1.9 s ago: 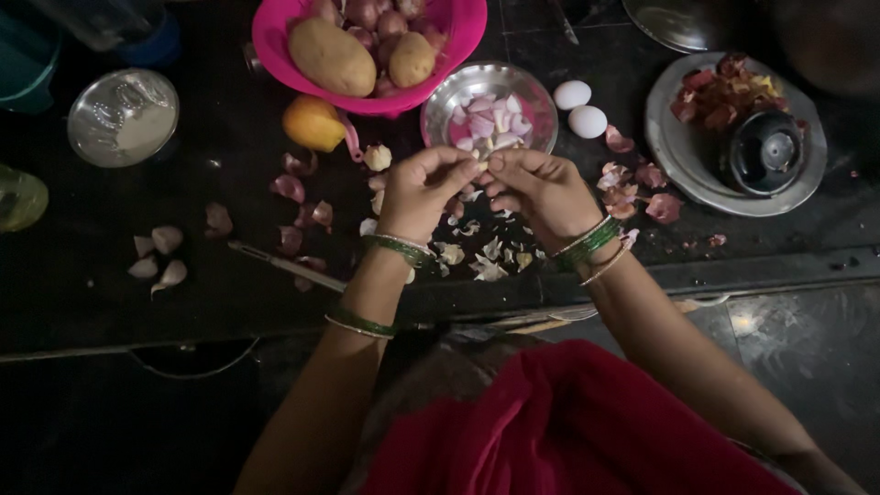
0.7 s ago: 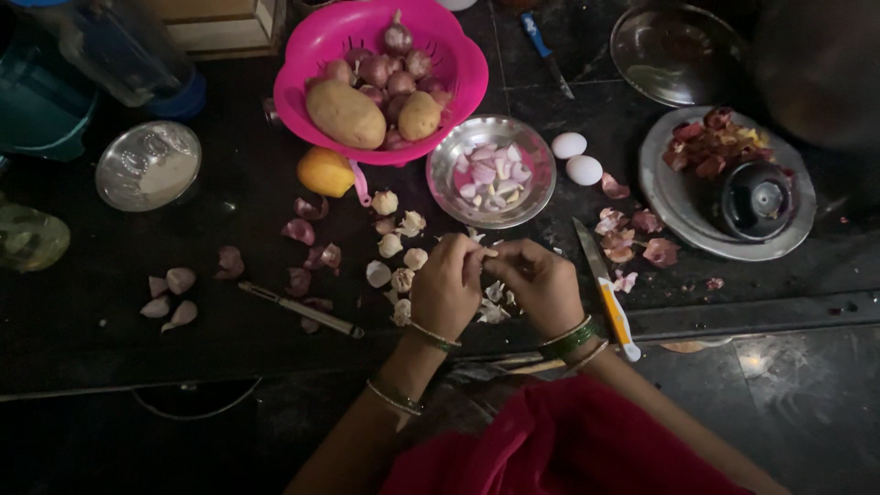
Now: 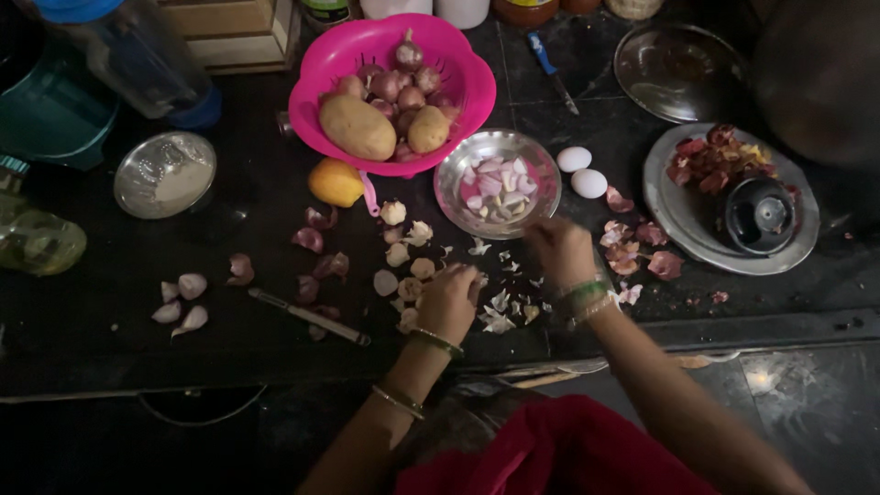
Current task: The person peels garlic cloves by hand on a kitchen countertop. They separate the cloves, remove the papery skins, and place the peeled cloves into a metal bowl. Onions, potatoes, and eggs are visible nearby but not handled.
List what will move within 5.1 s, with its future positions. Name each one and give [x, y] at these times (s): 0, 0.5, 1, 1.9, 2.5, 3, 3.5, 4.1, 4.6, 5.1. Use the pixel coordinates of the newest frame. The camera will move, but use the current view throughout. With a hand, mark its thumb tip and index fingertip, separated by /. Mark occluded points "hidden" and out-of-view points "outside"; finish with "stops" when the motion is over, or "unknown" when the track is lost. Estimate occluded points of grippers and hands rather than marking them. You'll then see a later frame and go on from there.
garlic bulb: hidden [430, 303] [479, 279] hidden hidden hidden hidden [539, 301] [536, 289] [537, 290]
left hand: [475, 282]/[478, 276] [382, 267]/[381, 258] [474, 277]/[470, 267] [562, 277]/[556, 255] [552, 284]/[543, 278] [545, 274]/[538, 274] [555, 271]/[549, 267] [523, 300]/[530, 286] [543, 296]/[533, 280] [511, 287]/[506, 272]
right hand: [528, 231]/[529, 225] [445, 290]/[440, 279] [473, 295]/[488, 262] [470, 270]/[464, 258] [474, 289]/[470, 279] [470, 287]/[467, 278] [474, 280]/[471, 271] [539, 305]/[538, 285] [541, 296]/[534, 278] [547, 285]/[533, 272]

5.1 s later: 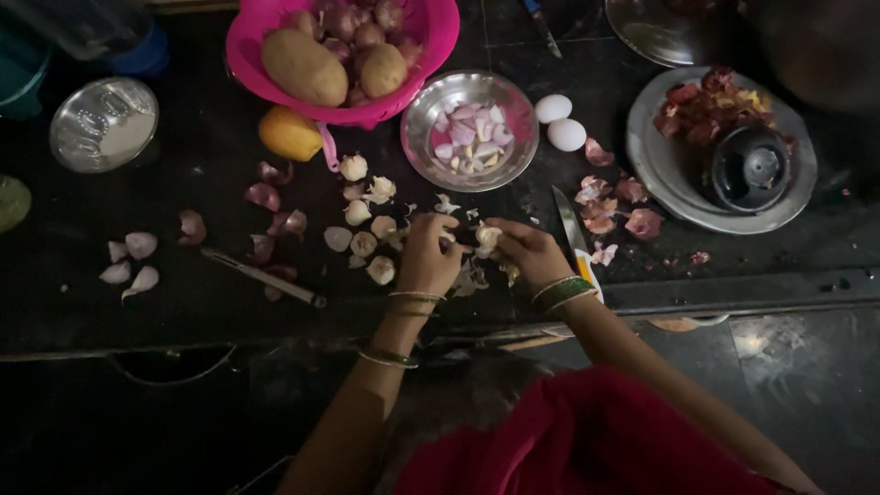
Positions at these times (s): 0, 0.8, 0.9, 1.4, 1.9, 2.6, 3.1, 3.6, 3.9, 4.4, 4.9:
garlic bulb: [487, 241] [497, 232] [497, 228] [505, 228] [499, 238] [489, 238] [500, 228] [506, 226] [507, 226] [505, 217] [495, 225]
left hand: [457, 236]/[452, 220] [491, 226]/[492, 213] [493, 224]/[499, 215] [495, 225]/[499, 225] [497, 229]/[506, 233] [480, 219]/[489, 233] [500, 226]/[499, 213] [495, 220]/[504, 212] [499, 224]/[502, 216] [496, 215]/[495, 211] [481, 224]/[482, 212]
right hand: [497, 235]/[486, 222] [508, 224]/[501, 216] [516, 217]/[503, 214] [530, 219]/[522, 219] [518, 238]/[512, 224] [544, 214]/[531, 214] [502, 236]/[500, 227] [522, 215]/[508, 220] [516, 222]/[506, 222] [512, 224]/[509, 220] [521, 220]/[504, 220]

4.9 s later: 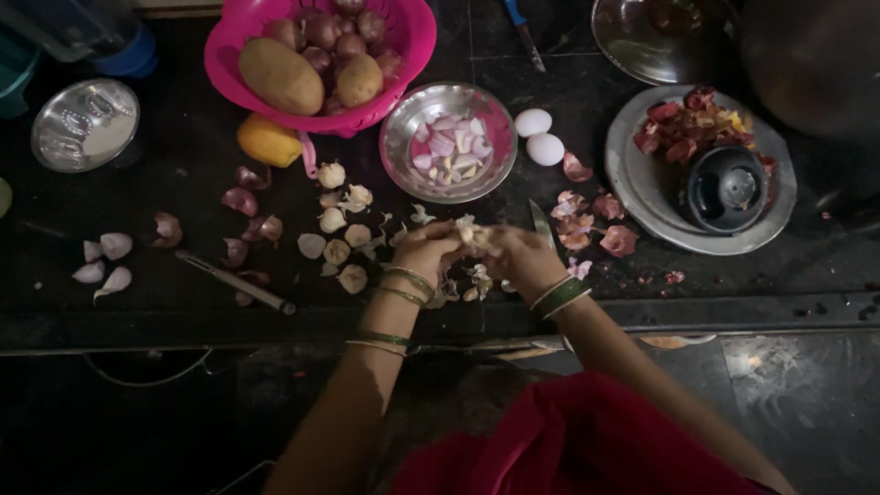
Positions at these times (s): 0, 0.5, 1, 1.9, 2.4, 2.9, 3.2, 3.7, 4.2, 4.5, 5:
garlic bulb: [473, 238] [493, 238] [487, 245] hidden hidden hidden hidden hidden hidden hidden hidden
handful of garlic cloves: hidden hidden hidden hidden [477, 253] [418, 238] [353, 246] [248, 261] [146, 274] stops
left hand: [460, 237]/[462, 224] [481, 242]/[476, 231] [498, 255]/[489, 245] [457, 221]/[463, 229] [475, 221]/[494, 230] [410, 209]/[431, 227] [296, 235]/[319, 236] [147, 263]/[145, 260] [102, 256]/[104, 236] [122, 232]/[123, 220] [472, 230]/[482, 220]
right hand: [498, 235]/[482, 234] [489, 245]/[488, 240] [486, 250]/[493, 240] [499, 257]/[485, 236] [494, 246]/[490, 248] [433, 236]/[436, 231] [291, 246]/[299, 235] [219, 248]/[213, 239] [266, 253]/[267, 242] [366, 237]/[374, 227] [476, 228]/[488, 210]

